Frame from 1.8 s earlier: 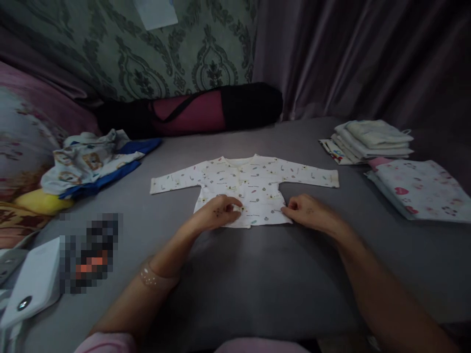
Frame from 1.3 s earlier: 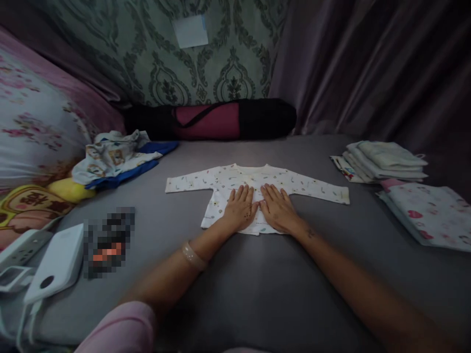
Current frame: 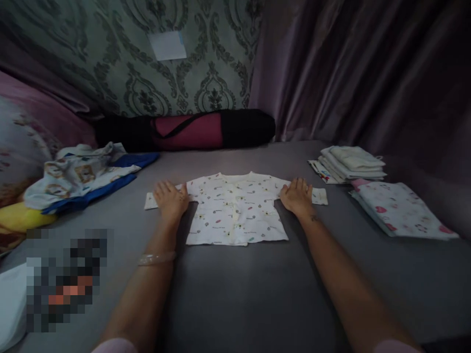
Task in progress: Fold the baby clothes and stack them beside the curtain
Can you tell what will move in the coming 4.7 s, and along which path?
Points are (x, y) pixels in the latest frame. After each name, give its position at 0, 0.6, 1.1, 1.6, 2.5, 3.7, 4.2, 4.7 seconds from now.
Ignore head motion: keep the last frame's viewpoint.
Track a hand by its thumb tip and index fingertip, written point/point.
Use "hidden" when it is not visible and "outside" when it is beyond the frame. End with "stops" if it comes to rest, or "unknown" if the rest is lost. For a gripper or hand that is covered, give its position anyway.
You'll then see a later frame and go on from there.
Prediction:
left hand: (185, 188)/(168, 185) (187, 182)/(171, 176) (218, 197)/(209, 188) (197, 192)/(192, 185) (237, 192)/(237, 184) (271, 188)/(268, 177) (274, 191)/(271, 182) (247, 186)/(247, 179)
right hand: (284, 187)/(293, 180) (281, 180)/(291, 173) (238, 180)/(248, 174) (212, 185)/(216, 175) (322, 187)/(321, 187) (327, 171)/(324, 172) (284, 157)/(283, 161) (272, 159)/(270, 163)

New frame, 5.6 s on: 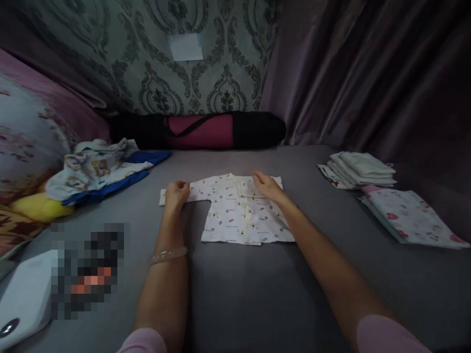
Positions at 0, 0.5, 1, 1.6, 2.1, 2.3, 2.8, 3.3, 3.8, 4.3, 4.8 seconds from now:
left hand: (187, 184)/(188, 186) (175, 188)/(170, 189) (169, 193)/(167, 195) (171, 196)/(169, 197) (169, 182)/(160, 180) (171, 177)/(164, 177) (169, 174)/(165, 169) (220, 166)/(220, 164) (216, 163)/(222, 165) (227, 188)/(228, 178) (231, 189)/(228, 181)
right hand: (253, 177)/(250, 173) (262, 186)/(271, 178) (245, 180)/(243, 181) (246, 178)/(244, 174) (235, 191)/(238, 180) (227, 189)/(230, 177) (211, 189)/(215, 179) (263, 172)/(245, 182) (254, 182)/(246, 180) (261, 182)/(258, 176) (271, 187)/(268, 180)

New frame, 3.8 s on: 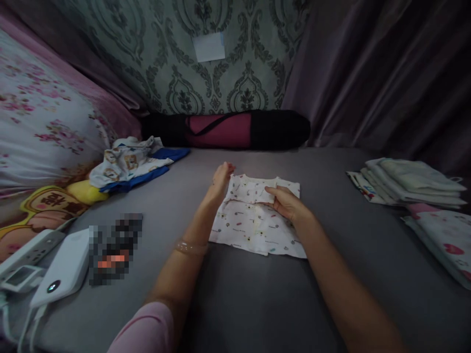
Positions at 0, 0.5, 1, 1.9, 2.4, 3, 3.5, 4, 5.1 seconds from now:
left hand: (228, 164)/(234, 166) (239, 190)/(241, 180) (242, 191)/(240, 183) (255, 191)/(249, 179) (247, 188)/(239, 178) (240, 188)/(234, 185) (224, 231)/(213, 235) (209, 243)/(228, 228) (224, 237)/(236, 234)
right hand: (267, 187)/(259, 184) (275, 188)/(272, 180) (287, 193)/(284, 186) (264, 195)/(264, 183) (279, 191)/(288, 181) (285, 194)/(293, 187) (302, 240)/(302, 227) (315, 258)/(299, 236) (304, 251)/(287, 245)

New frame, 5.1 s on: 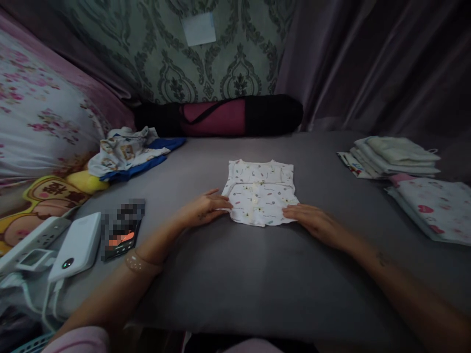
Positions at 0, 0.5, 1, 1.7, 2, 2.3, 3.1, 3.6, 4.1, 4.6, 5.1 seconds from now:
white patterned baby shirt: (261, 193) (262, 177) (261, 175) stops
left hand: (225, 212)/(236, 210) (234, 172)/(239, 173) (236, 156)/(232, 163) (236, 158)/(232, 158) (236, 158)/(230, 158) (232, 164)/(226, 163) (228, 163)/(227, 165) (235, 173)/(232, 162) (226, 173)/(220, 165) (261, 176)/(259, 166) (246, 167)/(245, 158)
right hand: (298, 220)/(283, 217) (291, 179)/(281, 179) (286, 167)/(286, 164) (288, 164)/(286, 160) (289, 165)/(289, 160) (292, 165)/(293, 158) (297, 164)/(295, 161) (265, 174)/(267, 165) (265, 175)/(267, 166) (267, 174)/(268, 166) (275, 167)/(281, 160)

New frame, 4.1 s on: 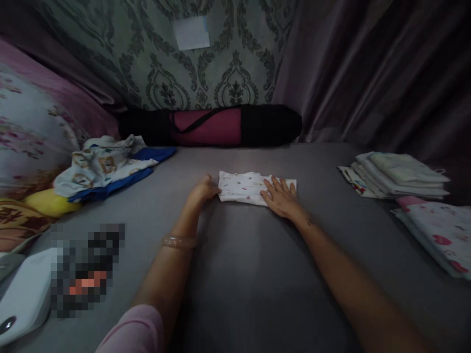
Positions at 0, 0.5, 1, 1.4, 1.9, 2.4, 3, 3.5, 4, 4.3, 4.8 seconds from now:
left hand: (219, 190)/(213, 180) (258, 194)/(255, 182) (241, 184)/(240, 173) (226, 181)/(224, 172) (222, 181)/(221, 175) (219, 178)/(219, 174) (210, 175)/(212, 173) (210, 174)/(213, 173) (235, 184)/(233, 174) (224, 180)/(219, 187) (230, 183)/(224, 180)
right hand: (262, 193)/(265, 181) (264, 192)/(265, 181) (273, 185)/(280, 175) (273, 188)/(280, 179) (249, 188)/(255, 178) (234, 183)/(240, 172) (223, 185)/(228, 171) (219, 185)/(222, 176) (278, 184)/(285, 177) (290, 186)/(296, 193) (285, 183)/(291, 178)

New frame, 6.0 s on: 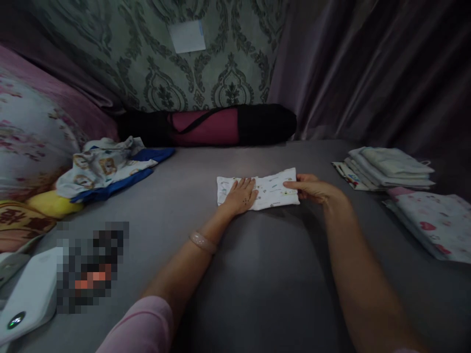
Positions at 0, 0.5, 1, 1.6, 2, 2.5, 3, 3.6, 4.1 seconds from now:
white patterned baby shirt: (258, 191) (246, 189) (236, 191) (233, 189) (231, 191) (237, 191) stops
left hand: (256, 192)/(255, 181) (253, 200)/(254, 184) (231, 177)/(235, 179) (222, 172)/(220, 182) (223, 187)/(218, 185) (225, 187)/(224, 185) (224, 189)/(222, 186) (211, 180)/(213, 184) (219, 183)/(220, 187)
right hand: (282, 185)/(280, 181) (251, 179)/(250, 175) (236, 182)/(234, 179) (223, 188)/(222, 190) (232, 178)/(233, 173) (231, 186)/(240, 176) (233, 185)/(237, 179) (213, 190)/(218, 178) (223, 181)/(220, 177)

